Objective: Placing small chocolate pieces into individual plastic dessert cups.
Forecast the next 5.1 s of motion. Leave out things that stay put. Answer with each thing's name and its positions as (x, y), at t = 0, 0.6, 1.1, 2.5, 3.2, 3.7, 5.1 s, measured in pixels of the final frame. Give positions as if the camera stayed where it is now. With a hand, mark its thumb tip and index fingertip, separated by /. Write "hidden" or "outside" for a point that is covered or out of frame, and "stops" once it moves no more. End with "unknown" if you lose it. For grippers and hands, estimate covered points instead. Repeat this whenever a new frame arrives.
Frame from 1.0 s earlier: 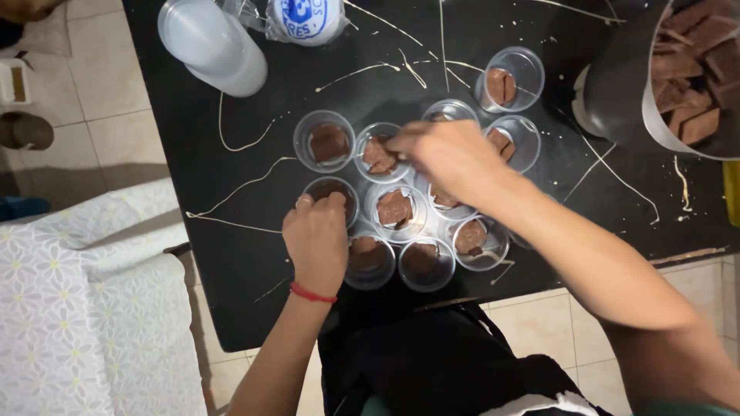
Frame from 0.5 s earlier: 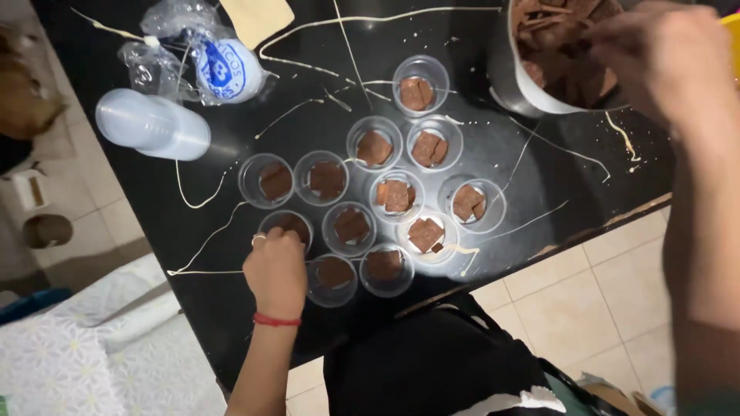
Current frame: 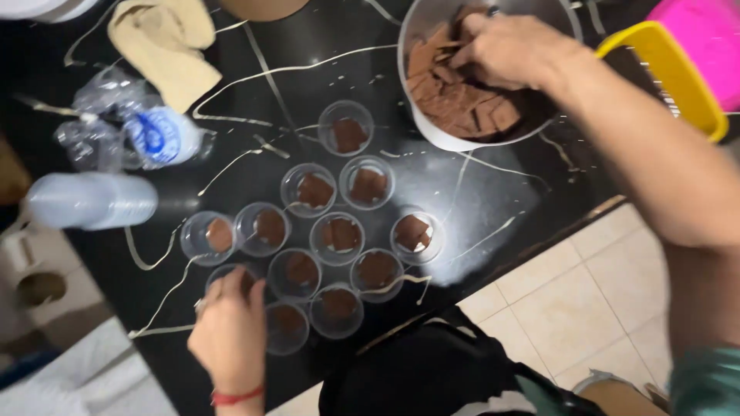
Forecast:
flat brown chocolate biscuit piece: hidden (504, 80) (498, 76) (260, 323) (264, 315) (348, 224) (313, 301)
left hand: (257, 284)/(240, 274) (447, 172)/(437, 141) (493, 77)/(484, 80) (245, 336)/(247, 317) (252, 328)/(253, 312) (335, 242)/(333, 228) (321, 299)/(324, 291)
right hand: (478, 74)/(453, 64) (509, 78)/(502, 50) (512, 74)/(511, 56) (360, 144)/(359, 140) (360, 147)/(350, 144) (353, 244)/(342, 220) (377, 186)/(371, 181)

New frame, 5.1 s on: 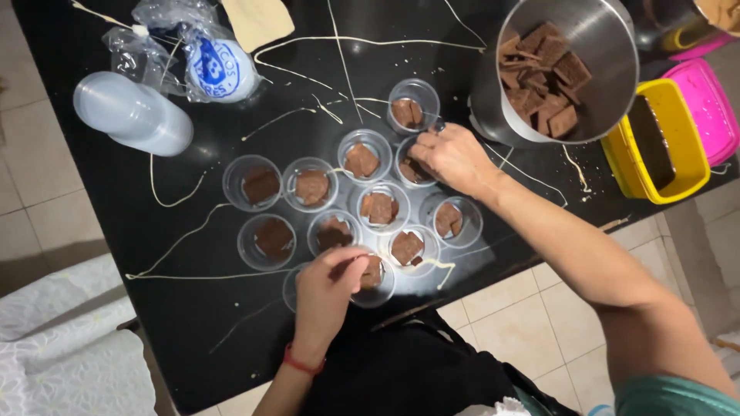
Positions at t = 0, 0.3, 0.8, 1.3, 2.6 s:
flat brown chocolate biscuit piece: (350, 265) (348, 225) (382, 171) (365, 158) (382, 169)
left hand: (365, 261)/(367, 254) (351, 230)/(351, 217) (369, 175)/(373, 165) (356, 170)/(352, 141) (390, 352)/(402, 339)
right hand: (425, 162)/(419, 156) (420, 166)/(414, 160) (397, 180)/(391, 166) (391, 163)/(390, 151) (525, 287)/(518, 284)

